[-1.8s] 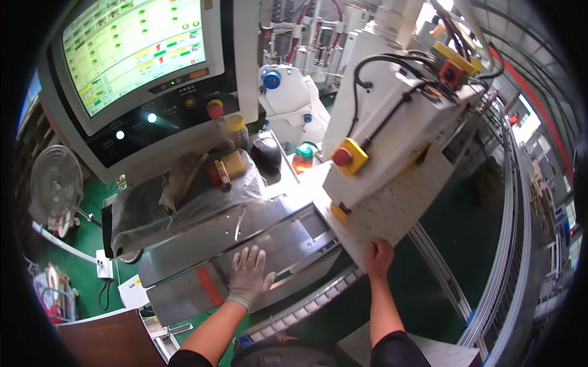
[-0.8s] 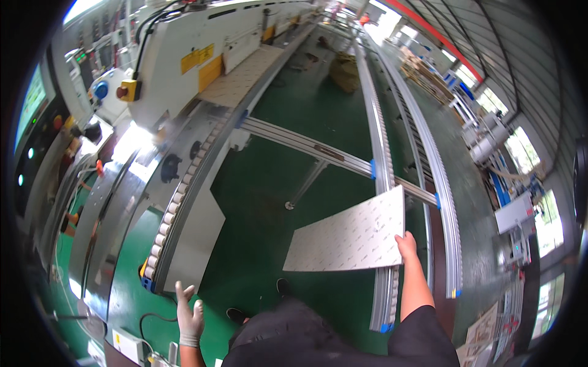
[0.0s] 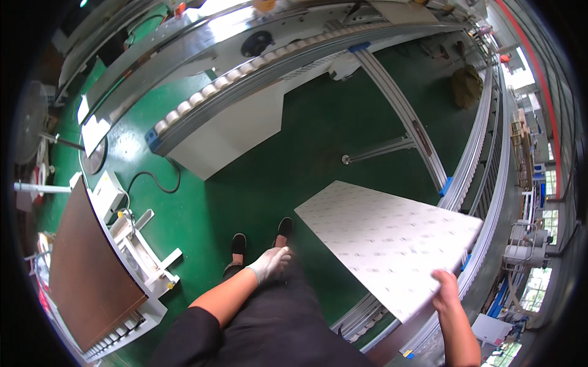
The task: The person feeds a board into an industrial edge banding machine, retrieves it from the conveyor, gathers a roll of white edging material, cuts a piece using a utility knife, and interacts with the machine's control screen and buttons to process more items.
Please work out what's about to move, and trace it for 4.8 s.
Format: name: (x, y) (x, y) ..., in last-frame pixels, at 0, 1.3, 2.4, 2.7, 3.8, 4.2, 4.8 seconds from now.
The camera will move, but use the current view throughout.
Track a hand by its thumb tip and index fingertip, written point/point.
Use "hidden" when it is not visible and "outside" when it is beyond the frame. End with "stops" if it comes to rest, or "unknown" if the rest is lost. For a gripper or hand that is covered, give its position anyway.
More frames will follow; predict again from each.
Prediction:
long wide white film-covered board: (386, 243) (271, 284) (95, 194) (110, 159) (133, 99) (153, 78) (173, 77)
left hand: (284, 246)/(291, 254) (186, 329)/(206, 303) (95, 280)/(92, 256) (96, 262)/(97, 236) (91, 220)/(106, 208) (110, 221)/(127, 214) (170, 189)/(178, 193)

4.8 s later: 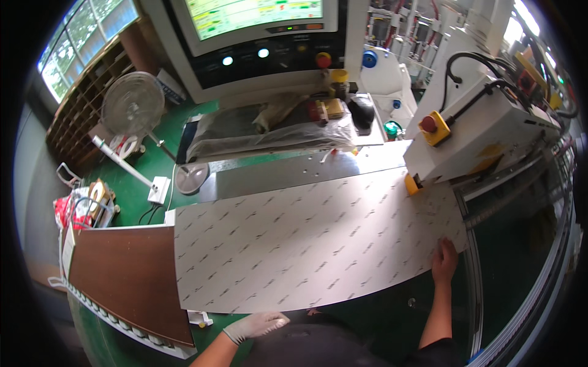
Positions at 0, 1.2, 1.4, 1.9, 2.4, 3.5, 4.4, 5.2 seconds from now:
long wide white film-covered board: (322, 243) (398, 220) (407, 222) (445, 213) (535, 168) stops
squarish white film-covered board: hidden hidden (331, 246) (331, 246) (331, 246) (354, 245) (303, 349) hidden
left hand: (281, 322)/(282, 320) (299, 203)/(290, 183) (296, 201)/(289, 181) (299, 197)/(292, 176) (291, 274)/(286, 256) (265, 342)/(267, 341) (275, 337)/(277, 335) outside
right hand: (438, 251)/(439, 244) (385, 278)/(384, 275) (370, 278)/(369, 276) (423, 257)/(422, 259) (400, 282)/(396, 283) (335, 254)/(333, 255) (347, 361)/(356, 355) unknown

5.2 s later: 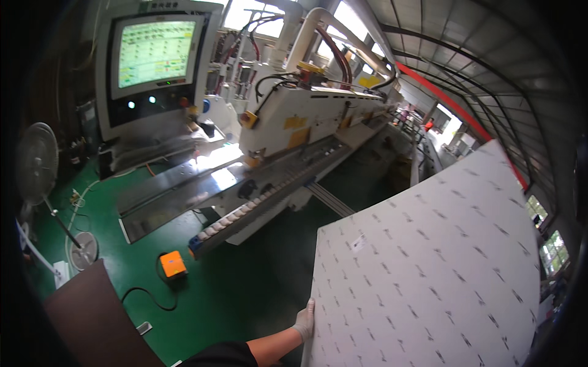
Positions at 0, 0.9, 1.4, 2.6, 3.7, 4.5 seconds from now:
squarish white film-covered board: (423, 275) (218, 254) (214, 245) (202, 214) (224, 195) (266, 194)
left hand: (314, 300)/(319, 312) (132, 344)/(137, 340) (131, 323)/(143, 330) (157, 343)/(164, 344) (173, 319)/(185, 326) (220, 298)/(227, 308)
right hand: outside (326, 278)/(305, 279) (307, 263)/(292, 263) (272, 268)/(257, 270) (283, 264)/(271, 267) (316, 227)/(306, 228)

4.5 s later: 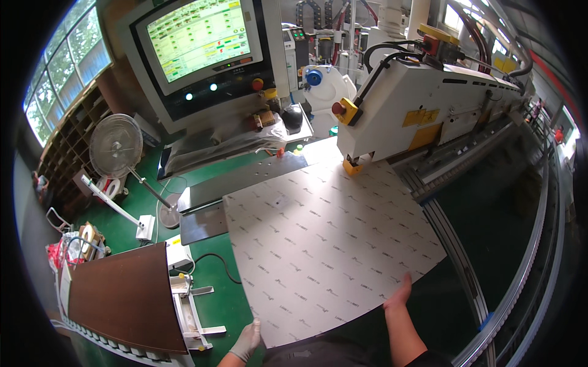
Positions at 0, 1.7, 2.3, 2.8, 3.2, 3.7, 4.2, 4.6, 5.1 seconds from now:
squarish white film-covered board: (333, 246) (483, 123) stops
left hand: (257, 320)/(263, 327) (259, 286)/(249, 265) (197, 323)/(181, 313) (198, 335)/(180, 326) (195, 339)/(180, 330) (182, 328)/(170, 320) (185, 327)/(171, 316) (170, 284)/(160, 273) (196, 227)/(189, 214)
right hand: (407, 273)/(396, 267) (373, 285)/(371, 288) (319, 299)/(320, 301) (231, 310)/(235, 311) (201, 296)/(207, 293) (192, 269)/(198, 267) (212, 286)/(218, 284) (217, 235)/(220, 233) (274, 196)/(280, 202)

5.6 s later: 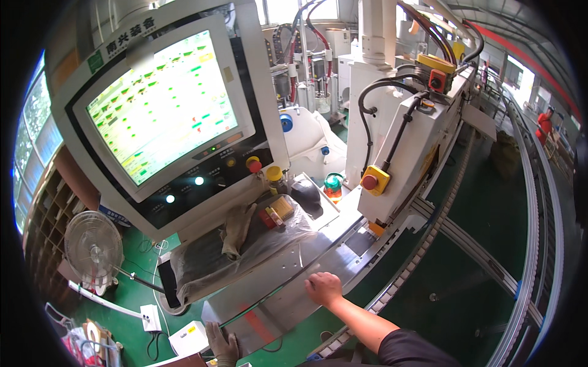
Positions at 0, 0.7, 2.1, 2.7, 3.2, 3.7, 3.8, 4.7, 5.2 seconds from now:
left hand: (232, 336)/(217, 324) outside/(206, 362) outside outside outside outside outside outside outside
right hand: (307, 281)/(314, 283) (305, 295)/(307, 293) (188, 352)/(199, 354) (196, 357)/(208, 356) (200, 359)/(203, 352) (226, 341)/(226, 333) (224, 355)/(225, 349) outside outside

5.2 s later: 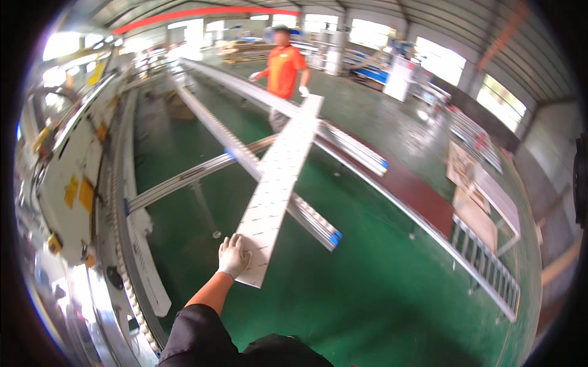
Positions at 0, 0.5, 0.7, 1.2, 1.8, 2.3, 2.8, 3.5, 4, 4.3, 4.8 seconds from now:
short narrow white film-covered board: (292, 147) (292, 147) (292, 147) (292, 147) (292, 147) (292, 147) (287, 147) (298, 157) (271, 183) (205, 269) outside
left hand: (247, 253)/(239, 237) (233, 328)/(231, 328) outside outside outside outside (237, 288)/(235, 285) (260, 257)/(241, 253) (255, 239)/(251, 239) (193, 356)/(187, 346) outside
right hand: outside/(349, 366) (323, 294)/(322, 296) (300, 297)/(297, 299) (263, 331)/(264, 332) (235, 360)/(233, 355) (293, 203)/(293, 203) (292, 176)/(295, 181) (316, 173)/(308, 173) (293, 192)/(280, 193) (250, 204)/(232, 210) (161, 336)/(160, 340)

